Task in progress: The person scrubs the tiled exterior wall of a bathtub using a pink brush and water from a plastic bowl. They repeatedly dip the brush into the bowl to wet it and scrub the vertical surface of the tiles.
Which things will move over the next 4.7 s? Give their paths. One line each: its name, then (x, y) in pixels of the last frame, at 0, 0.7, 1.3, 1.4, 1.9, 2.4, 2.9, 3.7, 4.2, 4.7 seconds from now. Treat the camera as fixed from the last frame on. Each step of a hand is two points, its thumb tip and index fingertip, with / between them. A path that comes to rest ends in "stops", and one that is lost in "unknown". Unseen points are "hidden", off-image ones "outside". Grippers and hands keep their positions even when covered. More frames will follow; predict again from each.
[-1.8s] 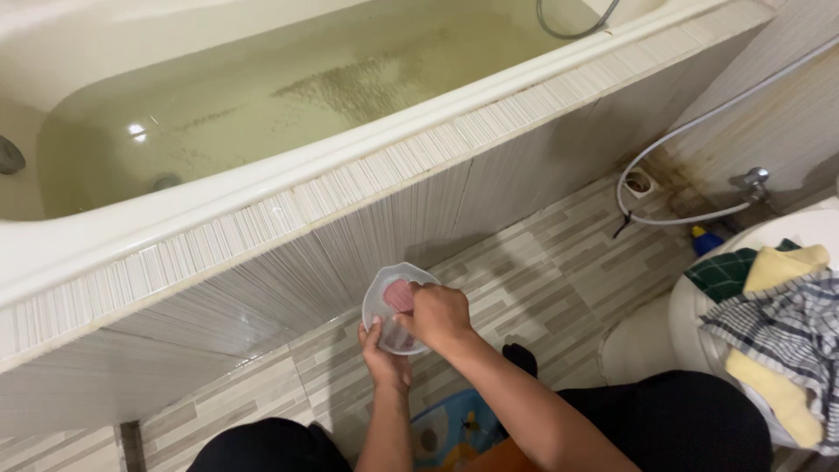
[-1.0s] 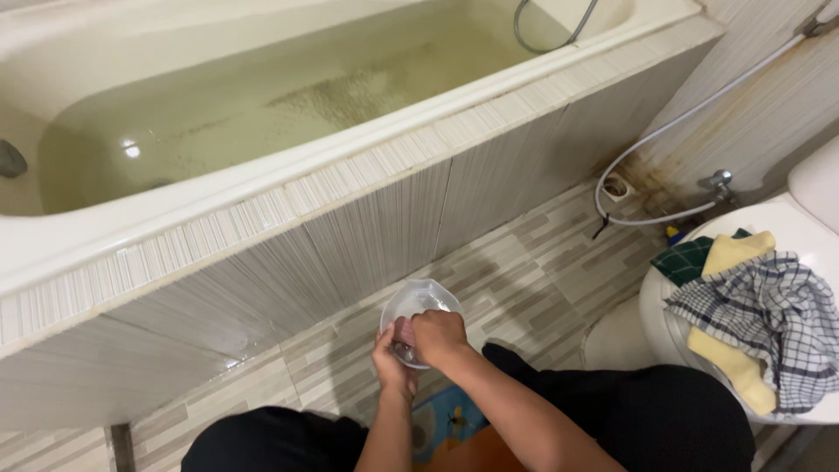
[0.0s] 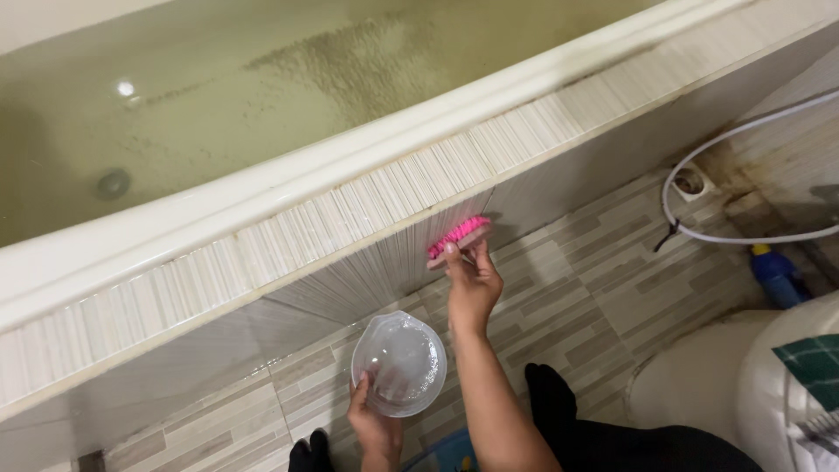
pink scrub brush: (459, 241) (410, 253) (447, 262) (435, 267) (457, 262) (431, 264) (428, 283) (449, 267) (476, 235) (498, 224)
clear plastic bowl: (399, 364) (392, 370) (391, 373) (389, 375) (386, 375) (379, 382) (371, 390) (366, 388) (375, 391) (386, 389)
left hand: (361, 379)/(365, 361) (358, 382)/(362, 364) (354, 385)/(354, 368) (353, 387)/(352, 370) (349, 386)/(353, 369) (343, 392)/(345, 374) (333, 404)/(337, 384) (329, 402)/(333, 382) (336, 405)/(339, 385) (346, 404)/(351, 383)
right hand: (450, 245)/(462, 230) (395, 268)/(416, 247) (442, 261)/(450, 257) (431, 267)/(436, 258) (454, 261)/(456, 255) (428, 262)/(434, 249) (430, 279)/(422, 284) (454, 265)/(444, 272) (466, 240)/(494, 222) (471, 239)/(514, 216)

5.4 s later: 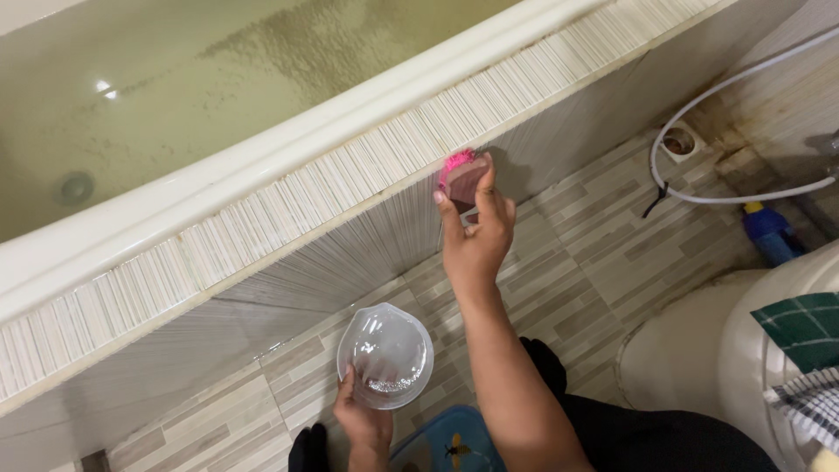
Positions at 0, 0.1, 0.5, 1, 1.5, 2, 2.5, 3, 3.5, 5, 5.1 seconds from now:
pink scrub brush: (464, 178) (458, 187) (450, 200) (445, 205) (445, 214) (451, 197) (457, 190) (455, 200) (448, 218) (441, 216) (435, 215)
right hand: (440, 201)/(485, 163) (434, 204)/(478, 170) (426, 213)/(466, 185) (422, 219)/(468, 183) (424, 228)/(469, 192) (427, 214)/(475, 179) (430, 207)/(480, 169) (428, 212)/(477, 179) (425, 231)/(465, 200) (420, 228)/(465, 196) (411, 230)/(457, 195)

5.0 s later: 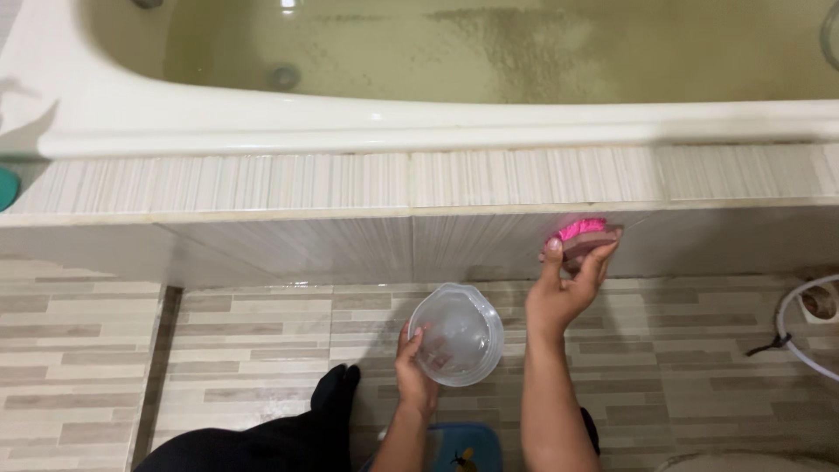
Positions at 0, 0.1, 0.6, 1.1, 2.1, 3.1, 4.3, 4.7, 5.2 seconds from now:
pink scrub brush: (582, 241) (579, 238) (544, 244) (502, 248) (435, 263) (534, 241) (441, 250) (411, 270) (326, 383)
clear plastic bowl: (455, 334) (453, 334) (441, 334) (412, 338) (382, 342) (421, 335) (385, 343) (367, 339) (349, 359)
left hand: (416, 332)/(415, 316) (414, 333)/(413, 316) (401, 335)/(399, 319) (370, 345)/(368, 326) (339, 355)/(338, 338) (380, 341)/(385, 325) (344, 356)/(347, 340) (322, 356)/(323, 339) (299, 377)/(310, 352)
right hand: (555, 243)/(616, 234) (546, 240)/(613, 230) (514, 250)/(574, 236) (474, 253)/(530, 235) (423, 274)/(443, 248) (507, 250)/(558, 225) (427, 267)/(453, 232) (394, 290)/(423, 237) (333, 415)/(336, 359)

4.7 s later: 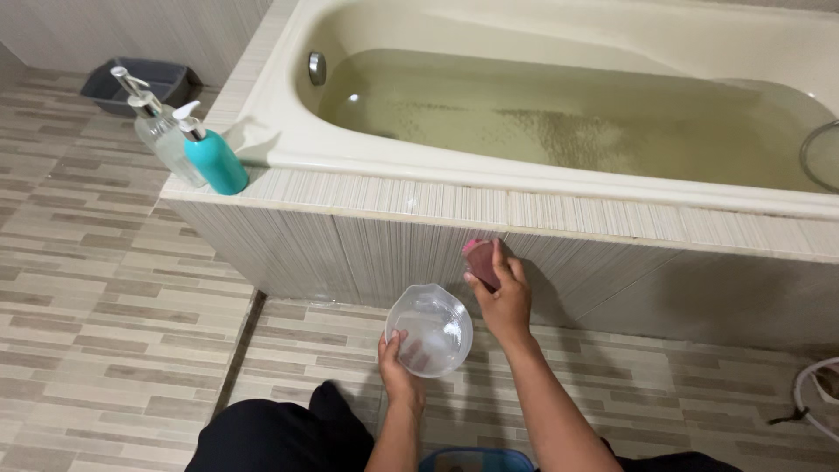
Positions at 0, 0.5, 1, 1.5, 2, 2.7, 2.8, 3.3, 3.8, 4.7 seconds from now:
pink scrub brush: (482, 262) (411, 338) (380, 364) (347, 331) (342, 289) (348, 248) (343, 231) (354, 257) (355, 266) (349, 253)
clear plastic bowl: (429, 330) (419, 336) (396, 350) (366, 336) (347, 326) (339, 322) (334, 322) (331, 323) (324, 325) (325, 333)
left hand: (393, 336)/(391, 328) (381, 342)/(385, 330) (352, 361)/(355, 351) (327, 349)/(327, 342) (309, 340)/(310, 340) (299, 337)/(301, 336) (295, 338)/(298, 336) (291, 340)/(295, 337) (283, 344)/(289, 340) (283, 351)/(288, 346)
right hand: (467, 277)/(495, 238) (414, 363)/(420, 321) (390, 381)/(388, 356) (346, 356)/(358, 316) (333, 313)/(344, 267) (354, 264)/(336, 235) (350, 248)/(337, 219) (359, 274)/(346, 244) (362, 283)/(347, 255) (358, 271)/(342, 243)

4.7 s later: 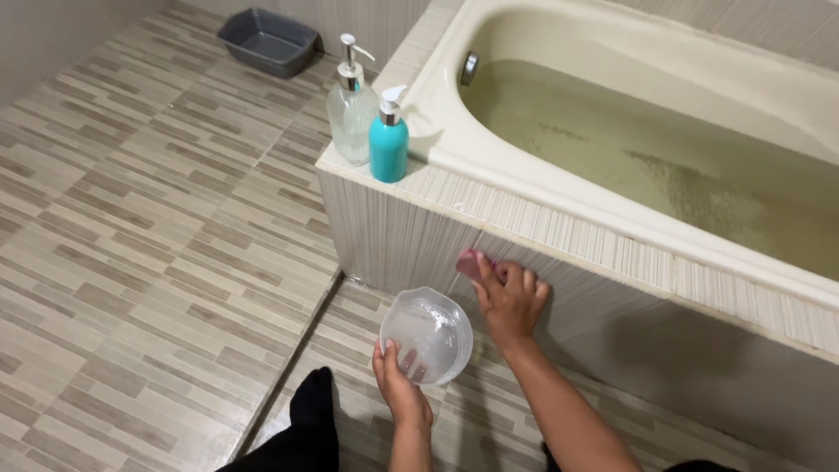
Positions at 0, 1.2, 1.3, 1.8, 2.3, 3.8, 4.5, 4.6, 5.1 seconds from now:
pink scrub brush: (477, 267) (479, 277) (483, 274) (468, 267) (484, 264) (444, 319) (459, 307) (455, 304) (463, 317)
clear plastic bowl: (426, 337) (419, 333) (418, 334) (420, 335) (410, 336) (393, 345) stops
left hand: (388, 344)/(383, 338) (379, 341)/(375, 335) (381, 341)/(374, 338) (382, 344)/(378, 338) (374, 345)/(371, 340) (356, 356)/(352, 347) stops
right hand: (477, 287)/(477, 256) (473, 296)/(478, 268) (479, 294)/(487, 263) (466, 288)/(467, 259) (477, 283)/(489, 255) (453, 312)/(442, 322) (471, 310)/(454, 311) (469, 306)/(451, 308) (470, 315)/(455, 314)

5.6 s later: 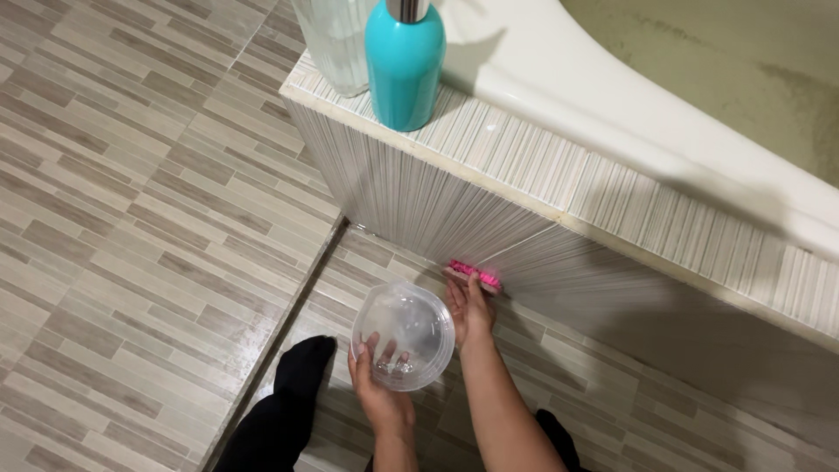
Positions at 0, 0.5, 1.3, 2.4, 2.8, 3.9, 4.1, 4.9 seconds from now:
pink scrub brush: (473, 277) (469, 273) (471, 273) (448, 258) (471, 275) (474, 266) (466, 271) (479, 278)
clear plastic bowl: (404, 336) (400, 332) (395, 333) (385, 332) (387, 333) (394, 332) stops
right hand: (475, 273)/(466, 274) (469, 270)/(457, 268) (469, 270)/(467, 271) (441, 256)/(448, 255) (467, 269)/(470, 273) (472, 266)/(480, 260) (460, 267)/(472, 262) (472, 276)/(480, 273)

